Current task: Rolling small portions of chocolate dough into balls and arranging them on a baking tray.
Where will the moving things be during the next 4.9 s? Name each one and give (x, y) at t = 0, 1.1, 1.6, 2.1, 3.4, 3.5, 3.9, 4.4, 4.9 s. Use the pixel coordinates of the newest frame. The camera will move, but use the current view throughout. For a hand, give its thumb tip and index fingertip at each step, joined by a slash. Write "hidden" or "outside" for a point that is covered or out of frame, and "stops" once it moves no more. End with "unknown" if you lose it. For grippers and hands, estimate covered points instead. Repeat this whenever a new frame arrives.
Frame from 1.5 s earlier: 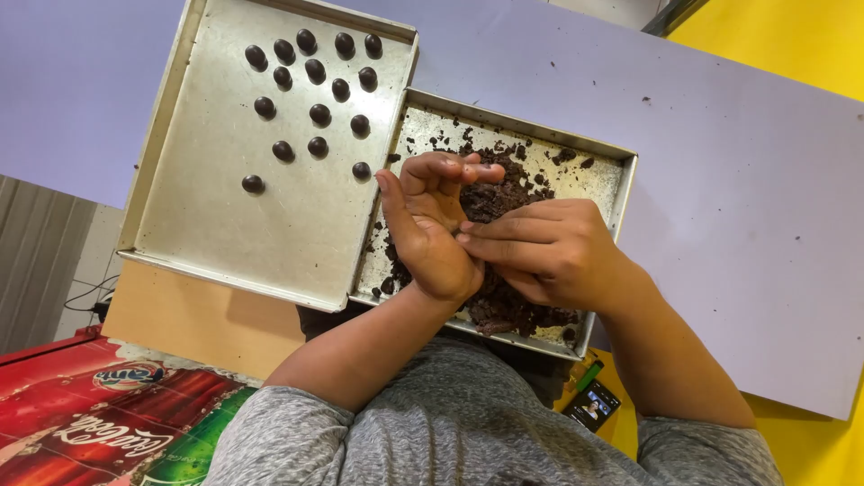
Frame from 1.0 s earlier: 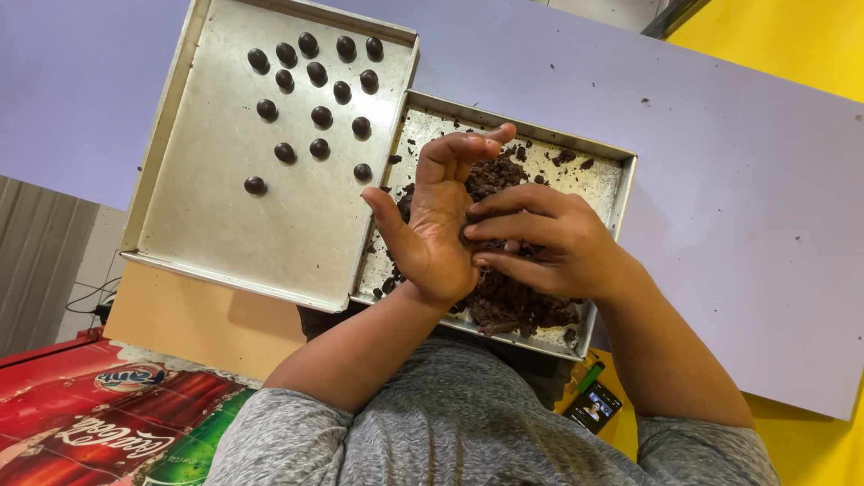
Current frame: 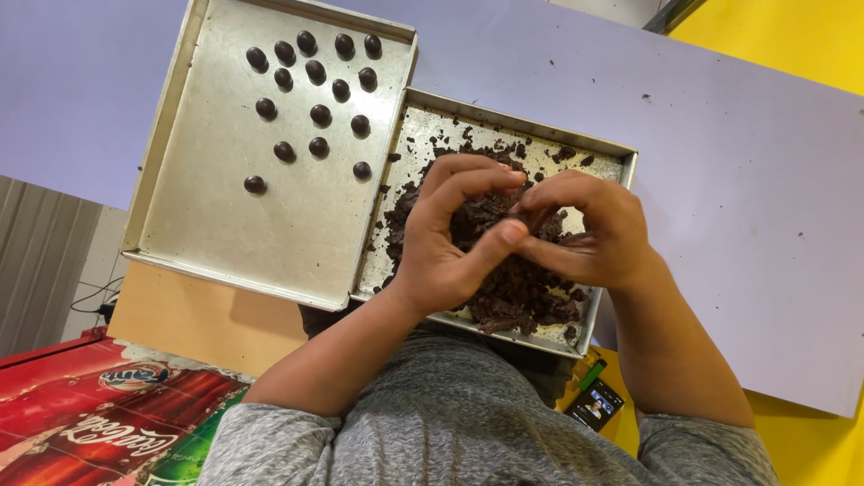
left hand: (519, 225)/(521, 180) (506, 208)/(503, 185) (504, 206)/(499, 179) (502, 214)/(502, 190) (481, 186)/(501, 180) (436, 175)/(494, 152) (340, 147)/(419, 99) (363, 138)/(454, 81) (361, 136)/(454, 78)
right hand: (511, 231)/(526, 204) (508, 209)/(513, 194) (516, 206)/(518, 195) (517, 215)/(523, 207) (508, 218)/(501, 214) (490, 235)/(477, 230) (465, 271)/(443, 223) (481, 266)/(459, 203) (488, 261)/(464, 202)

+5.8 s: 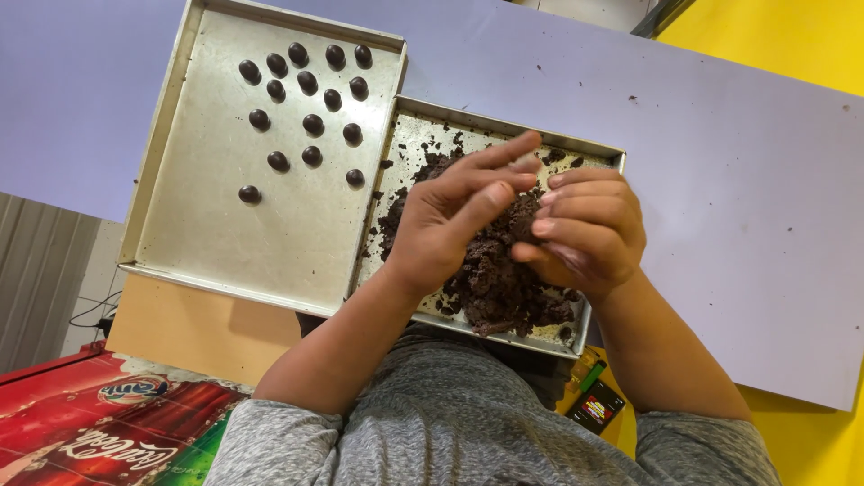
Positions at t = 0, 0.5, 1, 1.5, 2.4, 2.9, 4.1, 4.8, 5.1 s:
small chocolate dough ball: hidden (526, 198) (517, 203) (524, 202) (491, 180) (511, 199) (498, 183) (516, 210) hidden
left hand: (507, 193)/(528, 174) (513, 200)/(525, 172) (523, 213)/(523, 185) (523, 215)/(528, 187) (498, 188)/(500, 160) (520, 216)/(514, 177) (490, 183)/(495, 166) (516, 217)/(516, 172) (393, 140)/(490, 103)
right hand: (517, 254)/(543, 227) (523, 230)/(539, 196) (515, 221)/(526, 198) (535, 216)/(539, 198) (529, 239)/(546, 229) (511, 218)/(517, 200) (504, 264)/(531, 257) (510, 232)/(520, 211) (467, 250)/(452, 230)

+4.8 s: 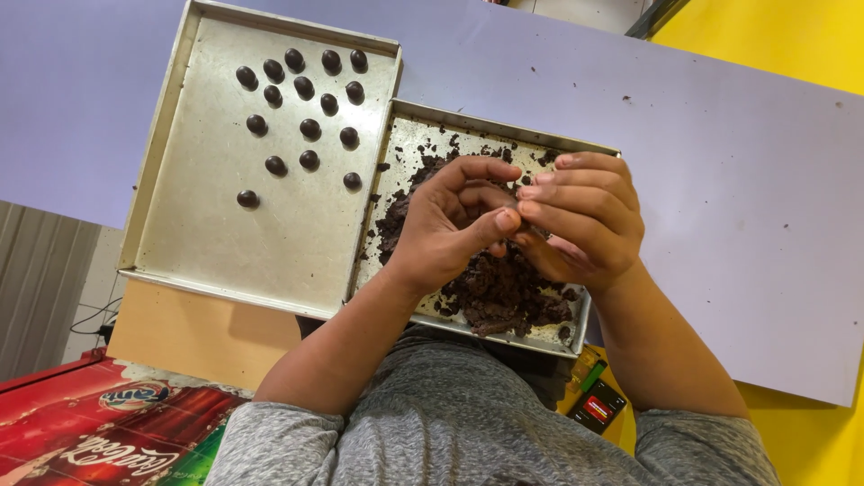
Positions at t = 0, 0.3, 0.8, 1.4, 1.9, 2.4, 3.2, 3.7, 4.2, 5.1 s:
left hand: (514, 217)/(515, 171) (392, 141)/(487, 103) (343, 155)/(413, 95) (388, 154)/(477, 110) (314, 147)/(372, 67) (358, 142)/(433, 77) (357, 146)/(439, 77) (371, 147)/(459, 84) (375, 145)/(464, 90) (372, 148)/(454, 89)
right hand: (508, 231)/(519, 211) (466, 249)/(451, 230) (449, 281)/(427, 213) (458, 285)/(420, 232) (479, 254)/(450, 212) (467, 301)/(433, 264) (470, 277)/(437, 237) (492, 249)/(460, 198) (470, 298)/(439, 260) (461, 322)/(430, 275)

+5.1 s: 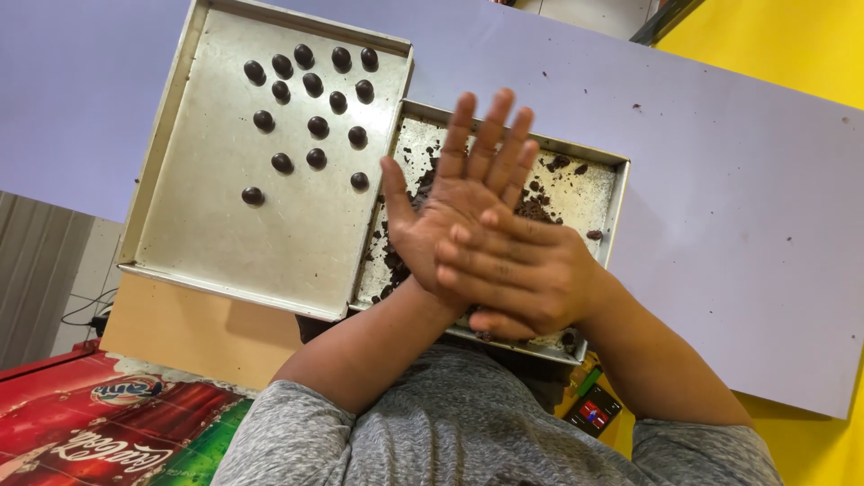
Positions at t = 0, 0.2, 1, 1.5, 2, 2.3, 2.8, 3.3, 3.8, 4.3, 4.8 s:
small chocolate dough ball: hidden (487, 230) (485, 220) hidden hidden hidden hidden (471, 220) hidden hidden hidden
left hand: (383, 150)/(468, 92) (366, 155)/(445, 87) (368, 155)/(445, 91) (377, 151)/(456, 91) (369, 159)/(456, 95) (389, 149)/(476, 98) (391, 155)/(487, 104) (375, 155)/(462, 93) (380, 155)/(463, 98) (375, 160)/(461, 100) (374, 161)/(461, 100)
right hand: (469, 328)/(439, 281) (527, 269)/(492, 228) (523, 250)/(493, 215) (485, 306)/(455, 260) (475, 280)/(443, 225) (469, 320)/(436, 254) (475, 272)/(450, 210) (491, 253)/(472, 203) (496, 307)/(470, 268) (468, 326)/(437, 279) (473, 279)/(449, 223)

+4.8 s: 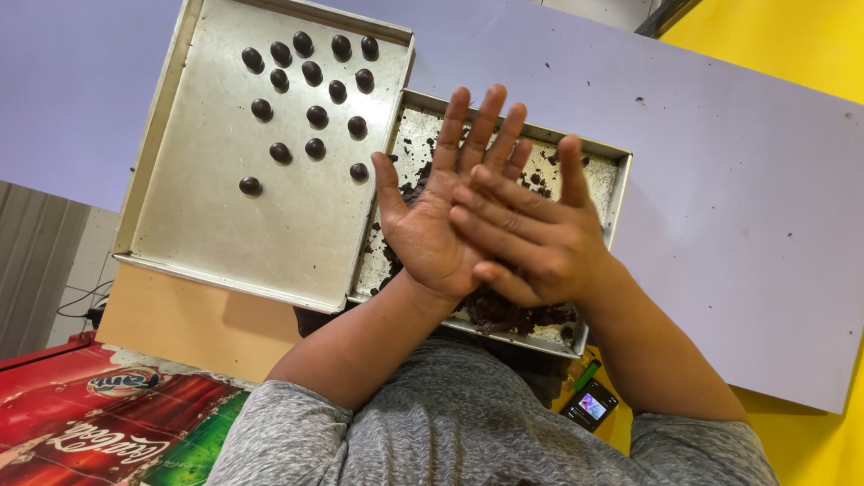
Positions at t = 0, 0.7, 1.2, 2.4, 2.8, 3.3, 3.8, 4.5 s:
left hand: (375, 151)/(463, 90) (383, 146)/(482, 93) (379, 148)/(474, 87) (403, 143)/(493, 100) (335, 142)/(410, 71) (321, 150)/(387, 71) (375, 157)/(460, 101) (372, 146)/(474, 95)
right hand: (474, 272)/(450, 215) (468, 313)/(437, 257) (481, 250)/(462, 202) (465, 325)/(434, 265) (467, 345)/(434, 282) (457, 327)/(432, 277) (468, 328)/(435, 275) (479, 286)/(455, 229)

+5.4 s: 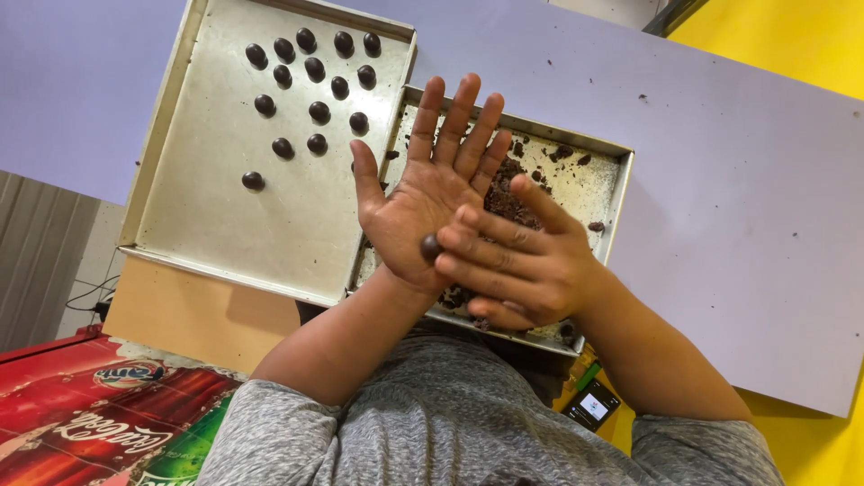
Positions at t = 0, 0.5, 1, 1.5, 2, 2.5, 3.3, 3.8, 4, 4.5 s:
small chocolate dough ball: (431, 246) (455, 252) (497, 227) (479, 218) (254, 120) (203, 131) (220, 141) stops
left hand: (351, 141)/(437, 81) (420, 145)/(509, 120) (475, 191)/(523, 158) (488, 232)/(501, 204) (274, 136)/(251, 104) (213, 140)/(201, 116) (341, 141)/(319, 108) (488, 187)/(496, 154) (501, 200)/(513, 164) (503, 204)/(512, 171)
right hand: (470, 309)/(439, 263) (540, 228)/(536, 185) (490, 236)/(506, 232) (480, 227)/(498, 217) (472, 213)/(477, 159) (462, 223)/(455, 163) (465, 212)/(459, 183) (477, 201)/(468, 185) (472, 201)/(481, 182) (479, 202)/(480, 174)

